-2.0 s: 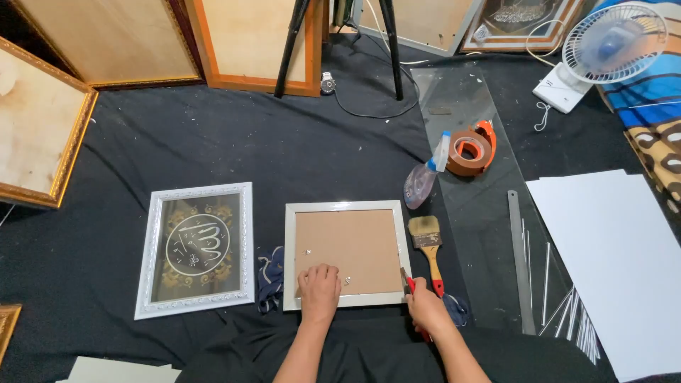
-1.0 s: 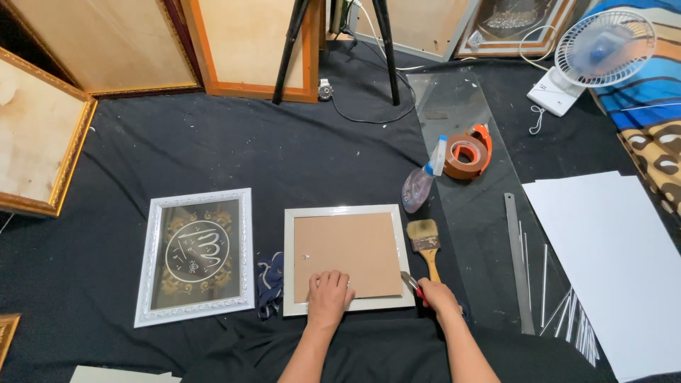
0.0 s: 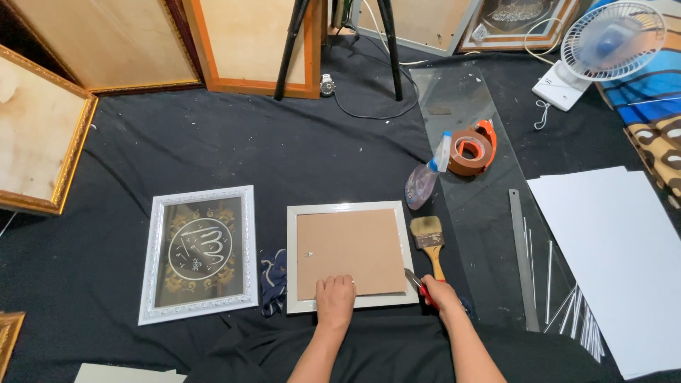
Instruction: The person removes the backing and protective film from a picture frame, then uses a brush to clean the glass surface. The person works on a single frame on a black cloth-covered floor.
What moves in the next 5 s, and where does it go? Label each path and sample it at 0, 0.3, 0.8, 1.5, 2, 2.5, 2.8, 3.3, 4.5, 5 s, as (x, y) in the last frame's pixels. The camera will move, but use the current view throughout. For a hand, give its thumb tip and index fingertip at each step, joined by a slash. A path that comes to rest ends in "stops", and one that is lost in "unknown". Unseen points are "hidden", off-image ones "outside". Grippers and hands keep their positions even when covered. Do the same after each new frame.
brown backing board: (350, 253) (350, 251) (352, 250) (347, 245) (368, 237) (352, 205) (336, 169) stops
left hand: (345, 282)/(347, 289) (341, 285)/(350, 292) (375, 300)/(363, 272) (346, 284)/(355, 258) (357, 297)/(332, 259) (317, 270)/(307, 264) (327, 271)/(320, 265) (320, 267)/(318, 260) (316, 287)/(295, 266) (323, 294)/(304, 271)
right hand: (425, 279)/(421, 295) (424, 277)/(422, 292) (423, 274)/(422, 289) (425, 254)/(427, 255) (411, 258)/(403, 252) (387, 226)/(383, 226) (365, 185)/(368, 187) (386, 191)/(383, 192) (396, 278)/(400, 261) (387, 275)/(388, 275)

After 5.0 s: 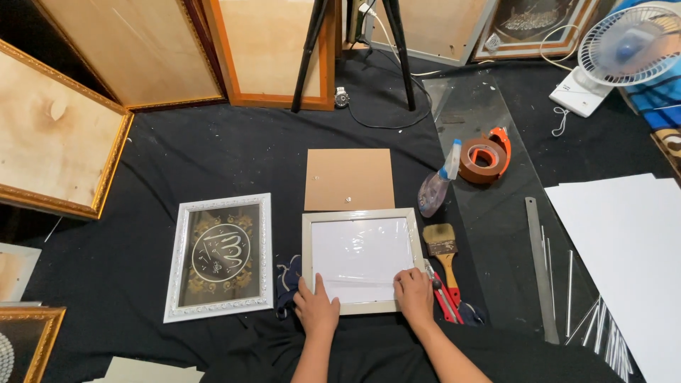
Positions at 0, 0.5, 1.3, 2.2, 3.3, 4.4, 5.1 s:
clear plastic film: (362, 257) (362, 260) (416, 279) (456, 265) (460, 267) (476, 262) (476, 262)
wooden paintbrush with red tip: (444, 253) (444, 253) (444, 253) (444, 253) (477, 225) (468, 232) (453, 247)
left hand: (335, 298)/(316, 275) (360, 302)/(358, 270) (433, 301)/(409, 255) (440, 304)/(440, 273) (479, 317)/(488, 293) (428, 320)/(426, 285) (429, 301)/(422, 267)
right hand: (398, 281)/(398, 282) (378, 293)/(378, 291) (428, 262)/(415, 265) (467, 257)/(469, 251) (490, 254)/(488, 248) (467, 255)/(473, 253) (463, 264)/(461, 264)

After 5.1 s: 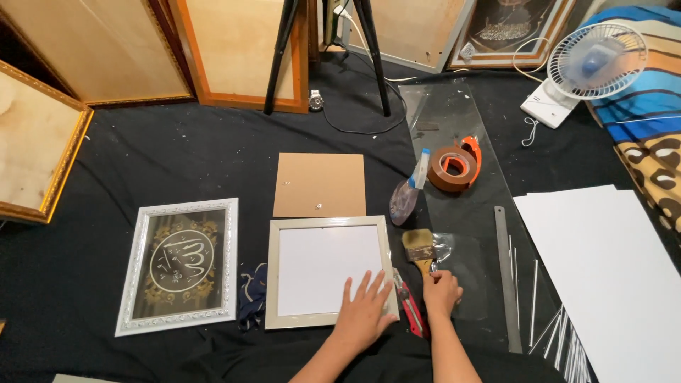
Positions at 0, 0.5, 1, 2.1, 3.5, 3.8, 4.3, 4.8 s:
white paper sheet: (329, 268) (329, 268) (329, 268) (329, 268) (340, 261) (351, 264) (523, 235) (517, 256)
left hand: (396, 317)/(390, 282) (271, 297)/(262, 289) (280, 310)/(266, 298) (281, 311)/(266, 296) (265, 291)/(257, 290) (264, 294)/(250, 284) (271, 292)/(262, 283) (274, 290)/(266, 283)
right hand: (433, 277)/(431, 276) (382, 295)/(389, 278) (380, 304)/(397, 277) (379, 300)/(398, 281) (392, 277)/(393, 272) (407, 278)/(408, 274) (584, 289)/(591, 288) (523, 307)/(524, 296)

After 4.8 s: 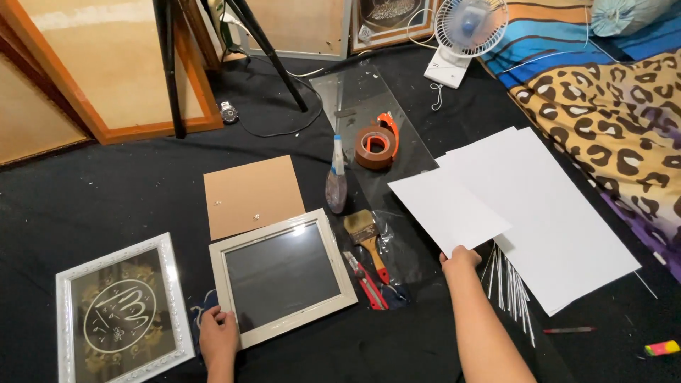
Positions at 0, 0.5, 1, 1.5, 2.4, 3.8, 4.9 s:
clear plastic film: (396, 247) (396, 247) (396, 247) (396, 247) (396, 247) (396, 247) (284, 271)
wooden paintbrush with red tip: (366, 238) (366, 238) (366, 238) (366, 239) (256, 312) (317, 270) (309, 309)
left hand: (228, 313)/(219, 308) (233, 313)/(225, 307) (219, 327)/(218, 323) (221, 321)/(223, 316) (217, 318)/(220, 313) (221, 312)/(225, 309) (291, 287)/(281, 297)
right hand: (462, 255)/(462, 244) (476, 241)/(479, 257) (338, 265)/(333, 262) (375, 268)/(383, 260) (266, 308)/(267, 304) (317, 258)/(320, 258) (364, 291)/(373, 276)

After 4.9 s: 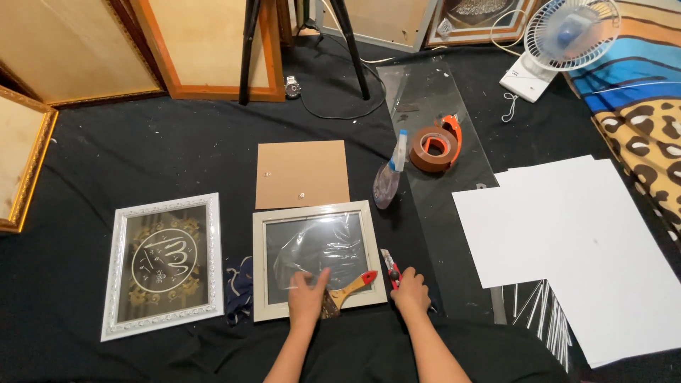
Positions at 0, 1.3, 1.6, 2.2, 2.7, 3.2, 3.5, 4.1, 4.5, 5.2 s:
red utility knife: (395, 277) (401, 237) (399, 245) (405, 252) stops
clear plastic film: (319, 253) (395, 238) (407, 253) (411, 260) stops
wooden paintbrush with red tip: (337, 297) (337, 297) (337, 297) (335, 296) (336, 293) (345, 275) (337, 274) (302, 278) (290, 270) (306, 274)
left hand: (326, 271)/(313, 278) (448, 307)/(446, 290) (444, 326)/(450, 307) (291, 303)/(290, 286) (260, 279)/(262, 274) (264, 277)/(256, 279) (264, 274)/(258, 279) (244, 275)/(250, 281) (233, 274)/(253, 281) (237, 272)/(255, 279)
right hand: (395, 291)/(406, 279) (398, 242)/(400, 231) (396, 257)/(404, 243) (366, 286)/(354, 269) (343, 276)/(340, 276) (336, 274)/(341, 274) (328, 272)/(332, 274) (302, 268)/(304, 269) (286, 268)/(288, 269) (311, 265)/(311, 265)

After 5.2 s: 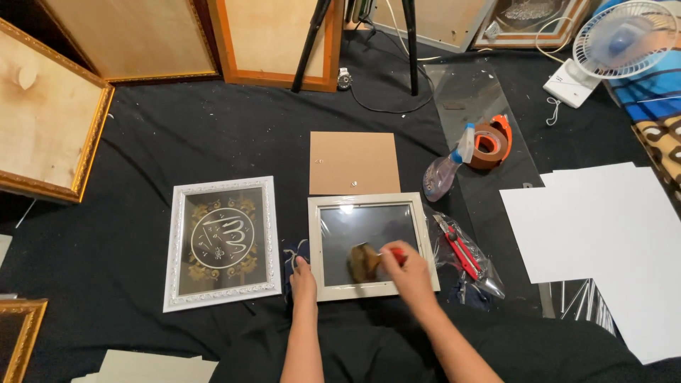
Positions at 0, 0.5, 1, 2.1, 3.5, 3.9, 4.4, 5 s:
wooden paintbrush with red tip: (373, 261) (423, 254) (414, 214) (375, 215) (335, 215) (331, 206) (335, 198) (332, 213)
right hand: (384, 251)/(381, 252) (420, 235)/(423, 241) (415, 192)/(420, 204) (372, 229)/(372, 227) (342, 218)/(345, 215) (339, 210)/(341, 208) (343, 196)/(344, 197) (342, 203)/(343, 206)

